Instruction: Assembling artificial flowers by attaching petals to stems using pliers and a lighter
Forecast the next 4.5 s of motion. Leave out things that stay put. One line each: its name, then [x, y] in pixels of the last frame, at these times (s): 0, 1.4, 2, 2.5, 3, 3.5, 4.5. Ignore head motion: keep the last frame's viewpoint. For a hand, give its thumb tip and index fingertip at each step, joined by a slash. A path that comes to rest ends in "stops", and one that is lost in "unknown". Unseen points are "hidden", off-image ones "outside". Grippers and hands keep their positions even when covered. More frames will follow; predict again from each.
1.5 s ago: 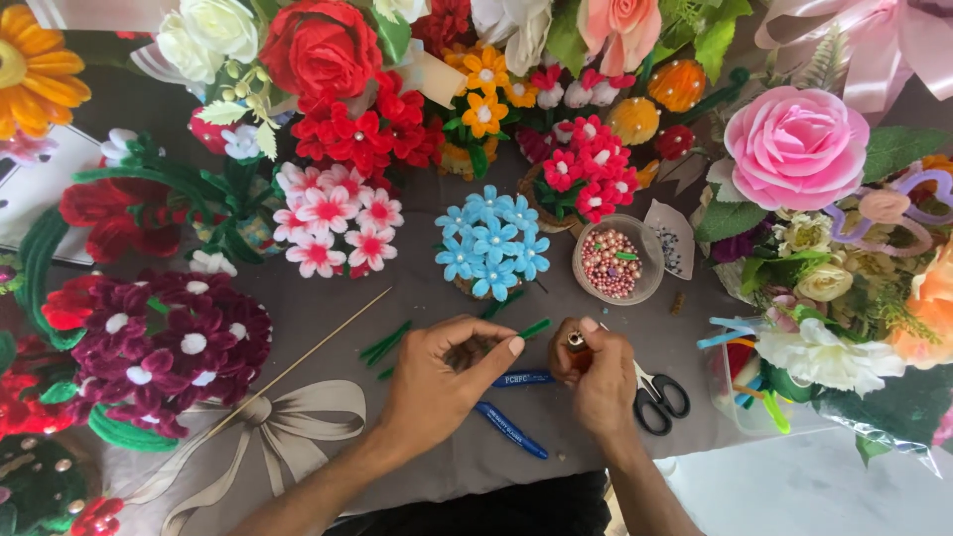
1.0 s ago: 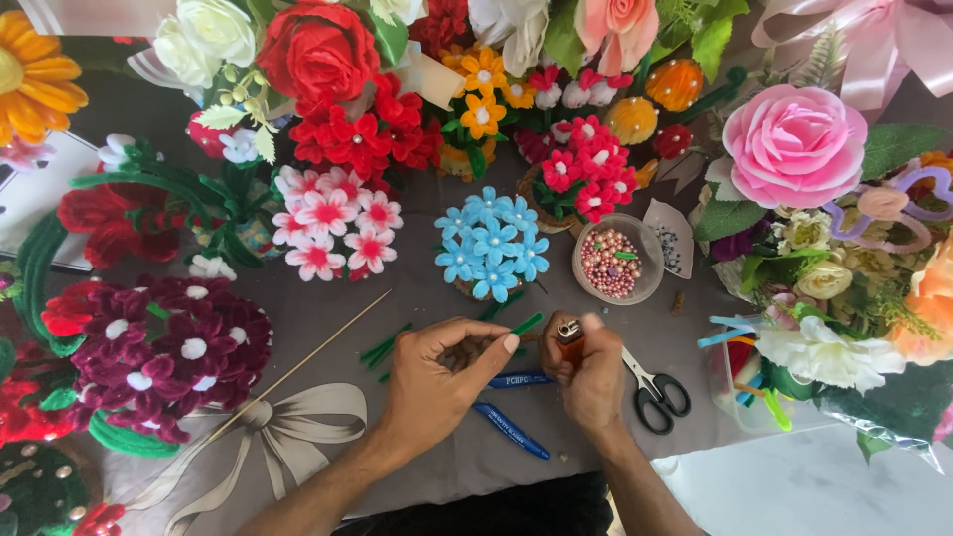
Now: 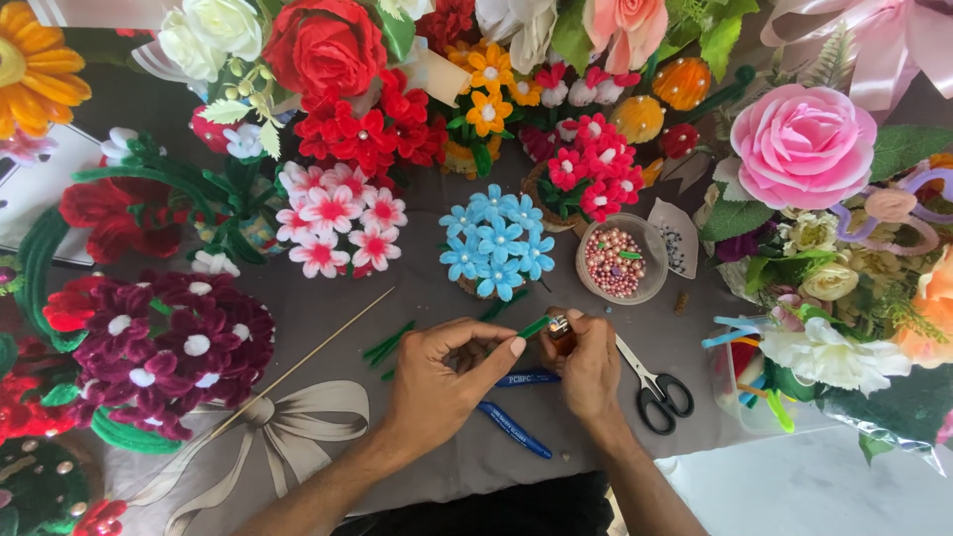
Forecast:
orange lighter: [561, 333] [555, 346] [567, 343] [559, 341] [562, 336] [566, 342] [581, 343]
left hand: [519, 345]/[521, 342] [513, 337]/[522, 347] [513, 341]/[517, 338] [512, 347]/[510, 325] [513, 347]/[511, 330] [509, 343]/[505, 314] [521, 353]/[528, 343]
right hand: [571, 312]/[558, 355] [566, 322]/[551, 364] [580, 321]/[564, 365] [568, 320]/[555, 363] [572, 315]/[556, 356] [591, 310]/[552, 365] [531, 337]/[531, 342]

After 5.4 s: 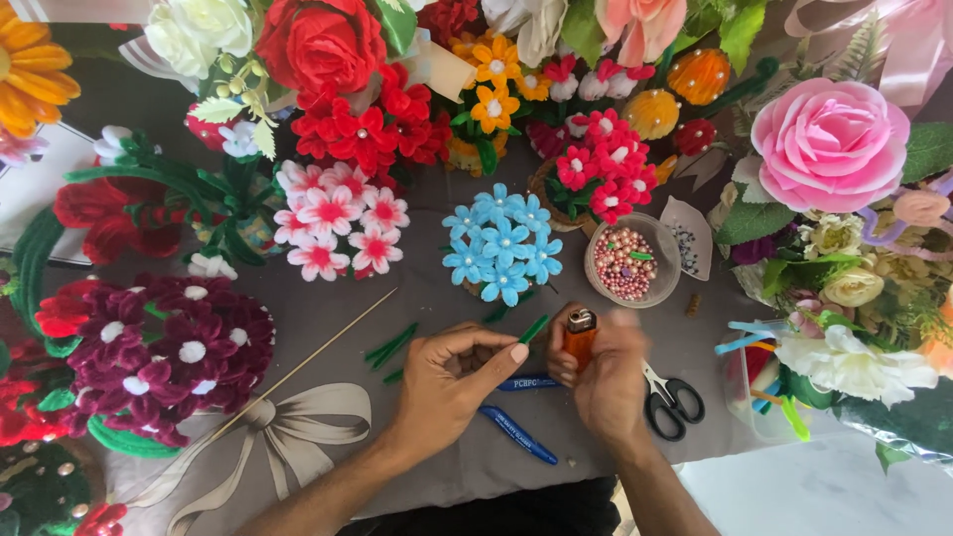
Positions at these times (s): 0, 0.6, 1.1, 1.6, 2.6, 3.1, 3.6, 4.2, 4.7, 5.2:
orange lighter: [579, 338] [587, 325] [585, 337] [578, 341] [582, 323] [593, 320] stops
short green pipe cleaner: [532, 331] [524, 326] [521, 322] [521, 326] [439, 334] [401, 338] [383, 352] stops
folded green pipe cleaner: [393, 345] [393, 345] [393, 345] [393, 345] hidden hidden [494, 373] [525, 363] [535, 368] [527, 368]
left hand: [521, 350]/[524, 347] [512, 348]/[518, 350] [509, 344]/[513, 342] [510, 346]/[514, 342] [464, 352]/[451, 342] [401, 351]/[400, 338] [484, 396]/[490, 371] [510, 391]/[514, 385] [513, 389]/[515, 389] [507, 384]/[508, 404]
right hand: [599, 325]/[558, 351] [574, 321]/[568, 334] [567, 328]/[563, 325] [556, 335]/[555, 324] [581, 330]/[599, 305] [530, 353]/[540, 335] [496, 394]/[491, 368] [519, 383]/[516, 373] [519, 386]/[514, 369] [526, 375]/[523, 358]

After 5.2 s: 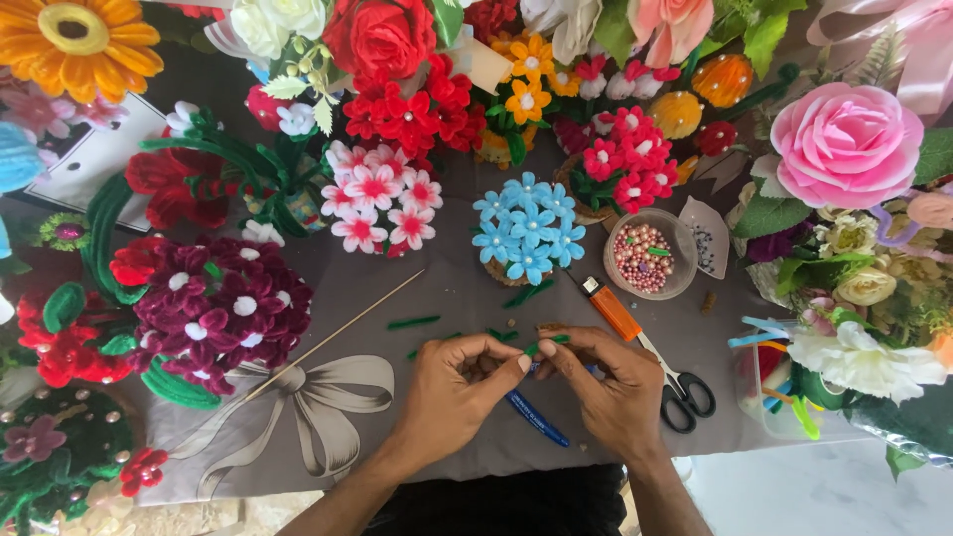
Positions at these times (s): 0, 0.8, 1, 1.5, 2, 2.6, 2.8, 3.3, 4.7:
folded green pipe cleaner: [546, 345] [549, 336] [557, 338] [558, 336] [551, 328] [557, 334] [556, 336] [560, 333] [590, 309]
left hand: [528, 357]/[527, 378] [527, 346]/[531, 343] [536, 352]/[538, 349] [531, 345]/[536, 348] [526, 340]/[531, 332] [533, 347]/[537, 344] [534, 349]/[539, 348] [533, 347]/[536, 335] [521, 319]/[472, 258]
right hand: [546, 349]/[544, 334] [546, 347]/[542, 327] [542, 348]/[536, 330] [545, 342]/[541, 326] [545, 344]/[543, 324] [553, 338]/[550, 324] [559, 335]/[553, 320] [548, 340]/[541, 321] [579, 317]/[580, 309]

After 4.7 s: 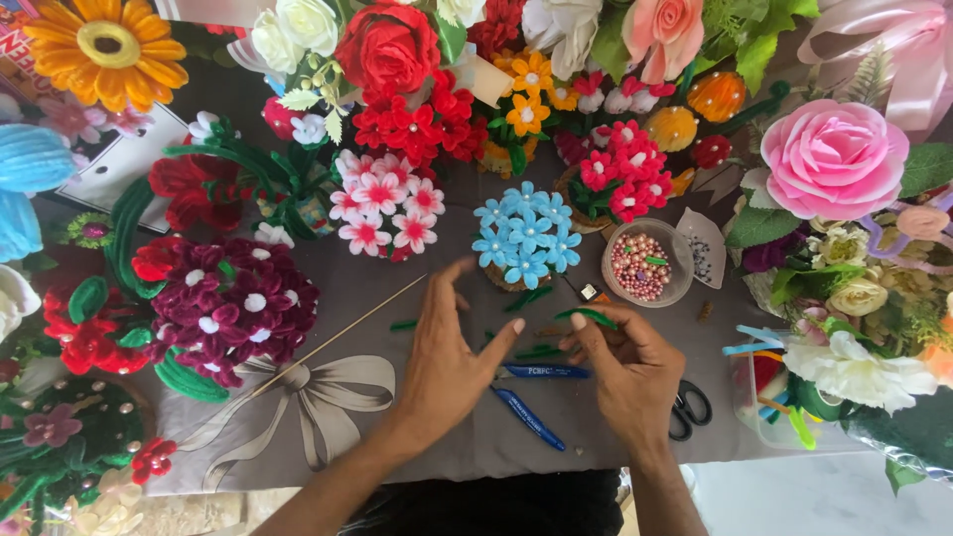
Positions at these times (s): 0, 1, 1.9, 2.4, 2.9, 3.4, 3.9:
folded green pipe cleaner: [587, 314] [574, 297] hidden hidden hidden hidden hidden
left hand: [519, 321]/[474, 262] [547, 296]/[513, 238] [545, 296]/[516, 233] [545, 299]/[515, 239] [541, 301]/[505, 236] [546, 295]/[502, 231] [552, 298]/[503, 232]
right hand: [575, 321]/[577, 314] [566, 294]/[567, 289] [560, 288]/[566, 299] [555, 288]/[561, 299] [549, 278]/[546, 283] [548, 283]/[551, 287] [556, 283]/[554, 290]

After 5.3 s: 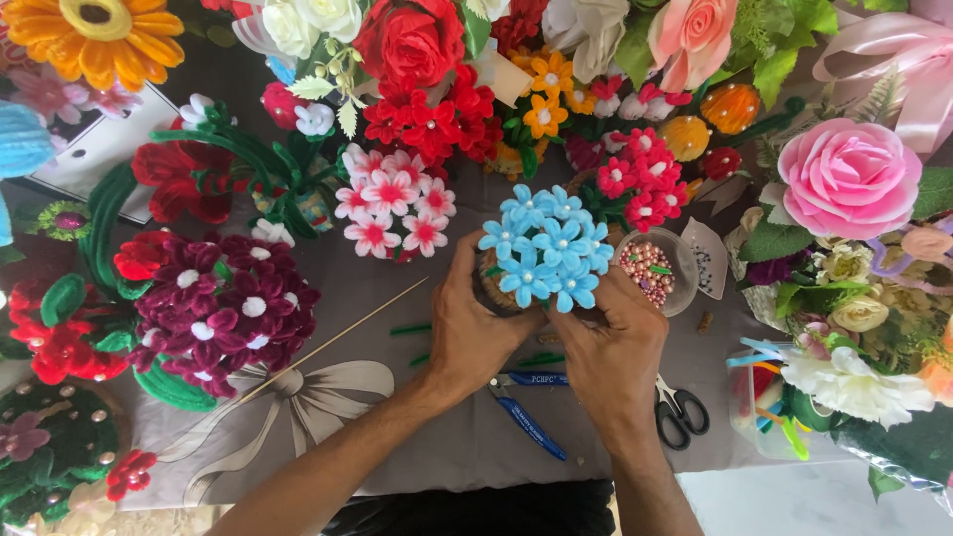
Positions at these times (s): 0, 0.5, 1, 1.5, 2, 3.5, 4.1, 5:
small pot of blue flowers: [542, 250] [538, 245] [540, 244] [539, 241] [537, 244] [531, 247] [519, 252] [524, 255]
short green pipe cleaner: [420, 359] [420, 359] [420, 359] [420, 359] [420, 359] hidden hidden [458, 348]
left hand: [553, 304]/[506, 234] [557, 303]/[509, 235] [556, 301]/[509, 236] [555, 301]/[506, 232] [555, 303]/[505, 234] [553, 302]/[510, 236] [536, 302]/[504, 253] [446, 364]/[447, 357]
right hand: [551, 284]/[549, 280] [556, 293]/[562, 296] [558, 289]/[563, 300] [558, 285]/[558, 296] [553, 282]/[555, 290] [569, 293]/[574, 281] [545, 346]/[541, 334] [521, 368]/[514, 356]

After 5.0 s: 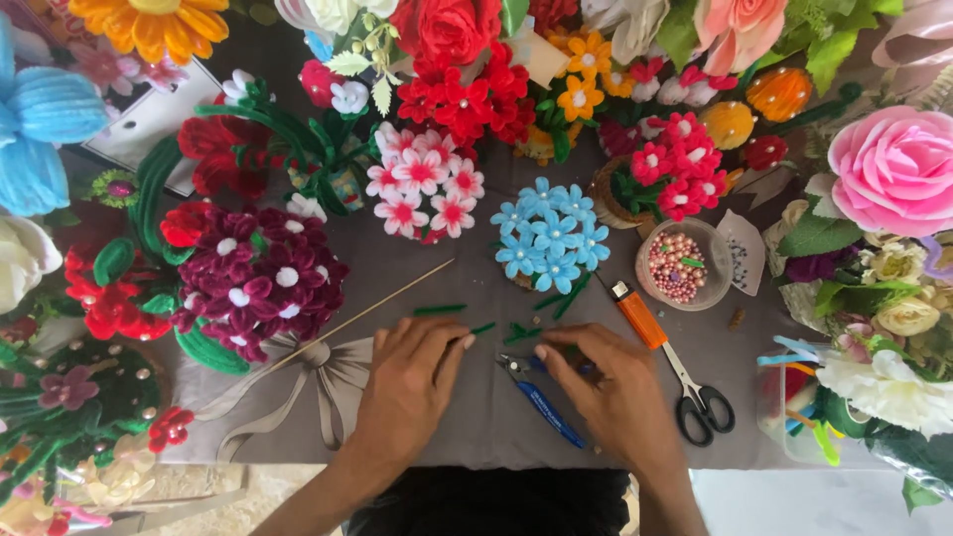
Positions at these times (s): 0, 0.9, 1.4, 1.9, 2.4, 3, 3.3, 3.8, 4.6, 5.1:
short green pipe cleaner: [479, 329] [590, 348] [592, 345] [591, 339] [601, 338] [598, 343] [597, 340] [604, 330] [614, 340] [615, 336]
left hand: [467, 344]/[468, 337] [566, 362]/[570, 377] [566, 357]/[571, 373] [565, 349]/[568, 365] [574, 353]/[581, 368] [572, 353]/[572, 380] [570, 352]/[573, 373] [574, 348]/[575, 339] [585, 358]/[584, 359] [582, 357]/[584, 339]
right hand: [541, 352]/[535, 340] [581, 354]/[573, 349] [585, 352]/[581, 339] [589, 345]/[586, 332] [587, 349]/[581, 343] [583, 350]/[582, 339] [592, 346]/[592, 333] [589, 347]/[584, 337] [604, 344]/[606, 328] [595, 347]/[586, 340]

